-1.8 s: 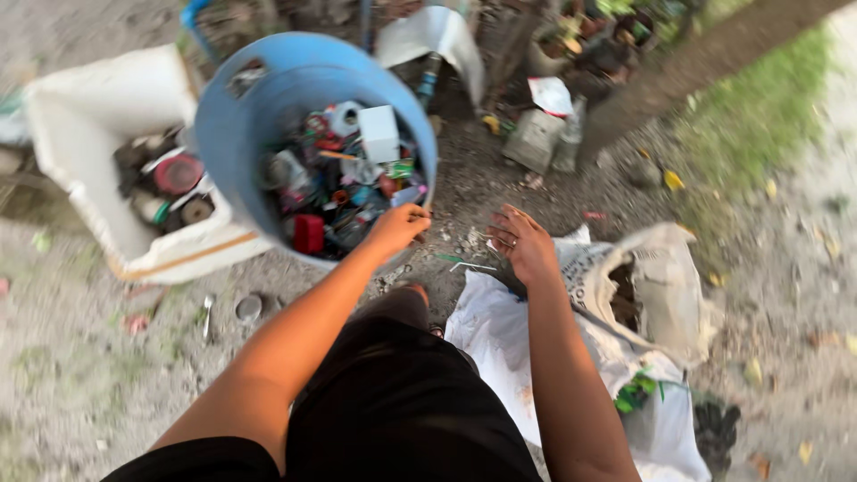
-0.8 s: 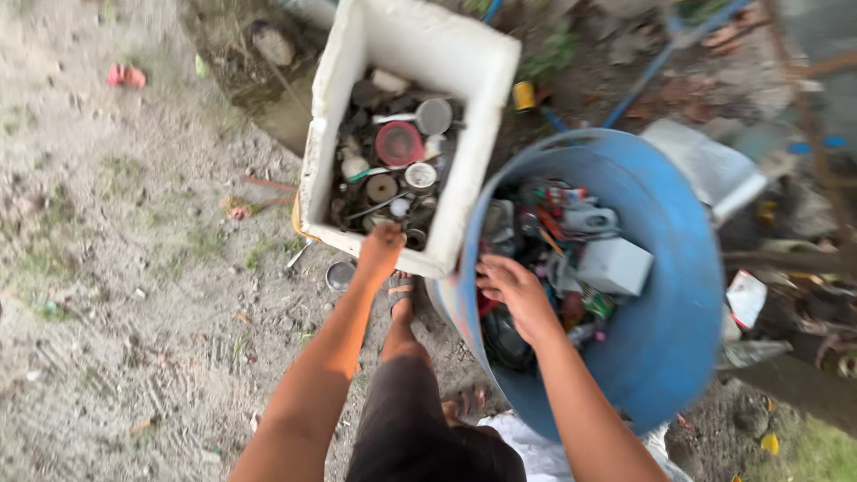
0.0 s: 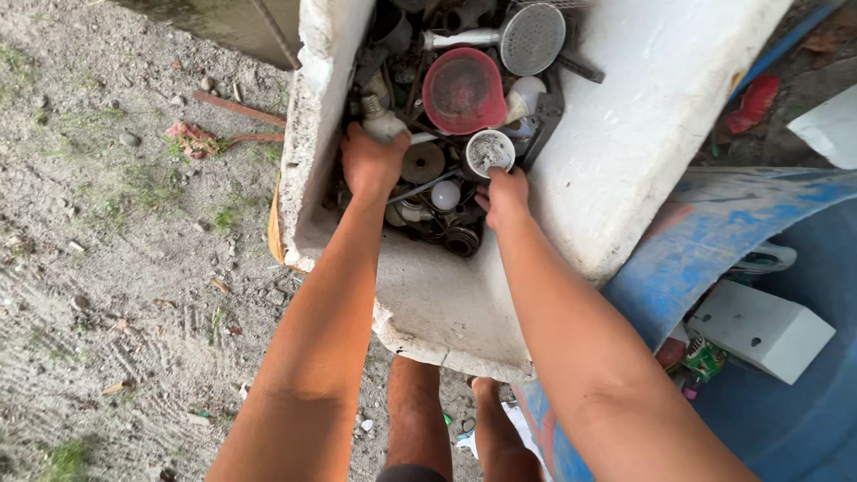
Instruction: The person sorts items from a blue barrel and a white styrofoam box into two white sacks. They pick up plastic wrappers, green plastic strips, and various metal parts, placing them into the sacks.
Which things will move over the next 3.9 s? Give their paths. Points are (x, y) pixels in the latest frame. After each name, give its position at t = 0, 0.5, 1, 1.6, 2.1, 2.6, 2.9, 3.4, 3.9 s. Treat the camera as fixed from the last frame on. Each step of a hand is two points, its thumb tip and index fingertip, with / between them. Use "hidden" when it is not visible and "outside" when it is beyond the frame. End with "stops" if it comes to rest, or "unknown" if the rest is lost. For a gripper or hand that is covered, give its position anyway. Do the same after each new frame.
red plastic bowl: (463, 91) (463, 91) (463, 91) (410, 115) (555, 373) outside outside outside outside
white bulb housing with green rim: (383, 127) (356, 178) (309, 193) (232, 225) hidden hidden hidden hidden hidden
small white cup: (490, 153) (413, 194) (363, 196) (300, 195) hidden outside outside outside outside
short white tube: (422, 138) (432, 153) (415, 154) (377, 171) (608, 358) outside outside outside outside
left hand: (406, 136)/(356, 127) (398, 170)/(400, 156) (374, 182)/(382, 169) (323, 210)/(327, 185) outside/(484, 378) outside outside outside outside
right hand: (490, 166)/(496, 163) (433, 190)/(446, 168) (423, 194)/(426, 167) (442, 123)/(456, 119) (587, 372)/(581, 360) outside outside outside outside

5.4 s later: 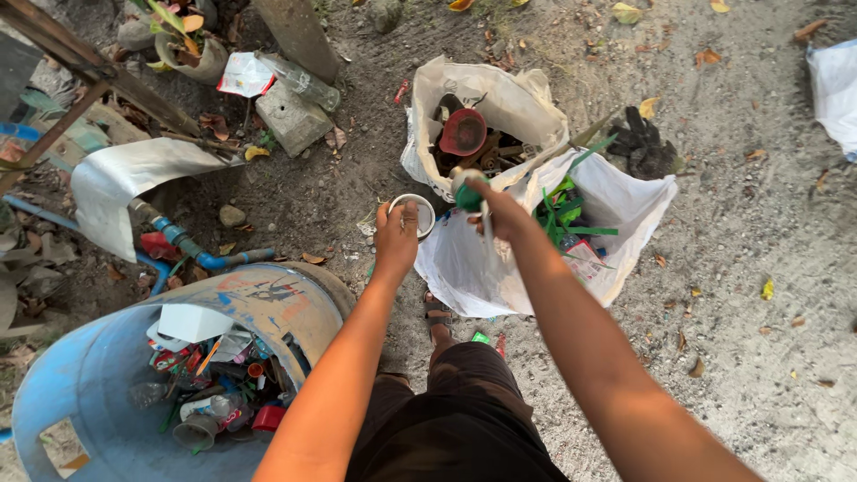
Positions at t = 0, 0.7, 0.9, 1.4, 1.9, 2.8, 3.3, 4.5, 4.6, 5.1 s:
small white cup: (412, 216) (429, 216) (451, 213) (451, 155) stops
dark oval metal piece: hidden hidden hidden hidden hidden hidden hidden outside outside (234, 475)
left hand: (412, 204)/(413, 207) (412, 208)/(420, 211) (416, 215)/(426, 216) (326, 288)/(324, 275) (207, 450)/(204, 441) outside outside outside outside outside
right hand: (471, 180)/(467, 194) (446, 212)/(435, 210) (466, 207)/(456, 207) (428, 196)/(425, 197) (231, 396)/(232, 388) outside/(184, 478) outside/(196, 472) (241, 469)/(227, 465) (241, 475)/(221, 471) (267, 478)/(243, 471)

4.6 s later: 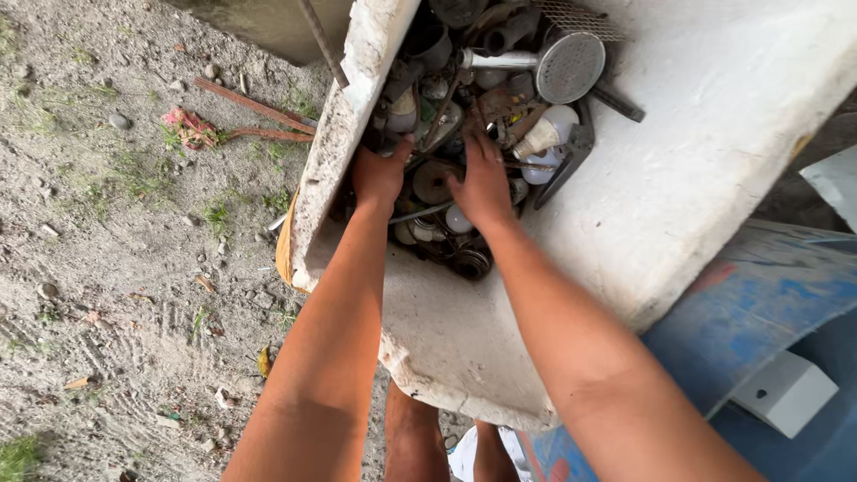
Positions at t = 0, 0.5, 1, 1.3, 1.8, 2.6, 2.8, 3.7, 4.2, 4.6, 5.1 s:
round brown grinding disc: (433, 182) hidden hidden hidden hidden outside outside outside outside outside hidden
rusty metal rods: (529, 165) hidden hidden hidden (476, 199) outside outside outside outside outside outside
dark oval metal piece: (441, 126) (432, 137) (405, 127) stops
left hand: (413, 138)/(360, 129) (437, 176)/(408, 159) (410, 195)/(377, 162) (394, 196)/(353, 160) (358, 182)/(318, 165) (855, 402)/(820, 420) outside outside outside outside outside
right hand: (452, 177)/(467, 140) (426, 209)/(440, 160) (418, 222)/(434, 178) (414, 227)/(425, 197) (399, 231)/(416, 219) outside outside outside outside outside outside

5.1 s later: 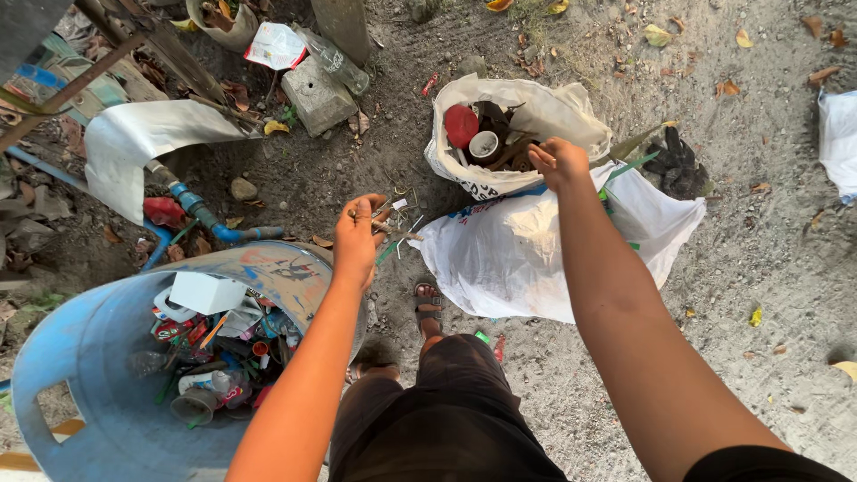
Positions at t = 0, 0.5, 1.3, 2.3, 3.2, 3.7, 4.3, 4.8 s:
rusty metal rods: (378, 220) (414, 221) hidden hidden hidden hidden hidden hidden
left hand: (361, 202)/(377, 200) (373, 190)/(390, 191) (307, 272)/(305, 260) (241, 463)/(247, 457) (236, 429)/(217, 433) (247, 413)/(245, 427) (237, 416)/(254, 432) (237, 425)/(253, 422)
right hand: (544, 141)/(540, 139) (443, 234)/(433, 230) (478, 173)/(472, 176) (235, 442)/(239, 433) (239, 412)/(247, 401) (249, 392)/(262, 383) (242, 411)/(254, 402) (235, 408)/(258, 396)

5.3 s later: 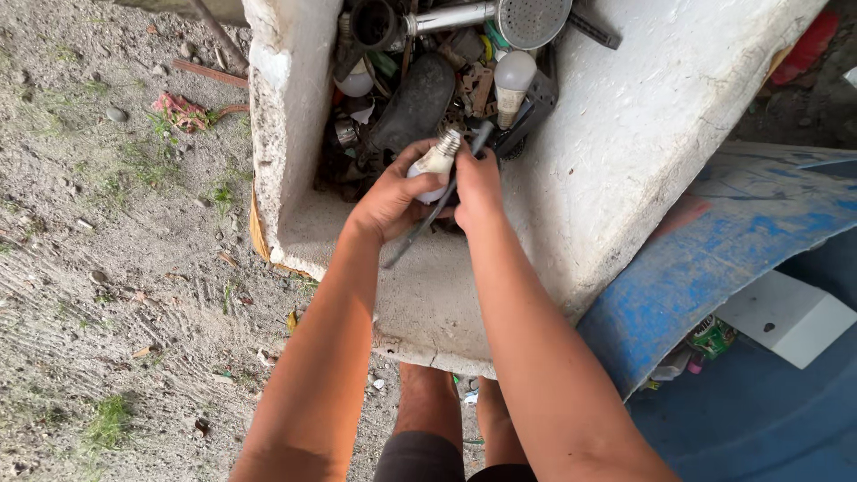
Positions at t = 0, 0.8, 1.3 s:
white light bulb: (434, 166) (360, 150) (374, 145)
long grey metal rod: (438, 201) (389, 172) (398, 170)
dark oval metal piece: (414, 104) (446, 106) (462, 104)
left hand: (444, 180)/(443, 148) (388, 154)/(380, 145) (400, 153)/(381, 130)
right hand: (459, 132)/(453, 143) (454, 125)/(457, 132) (452, 127)/(477, 134)

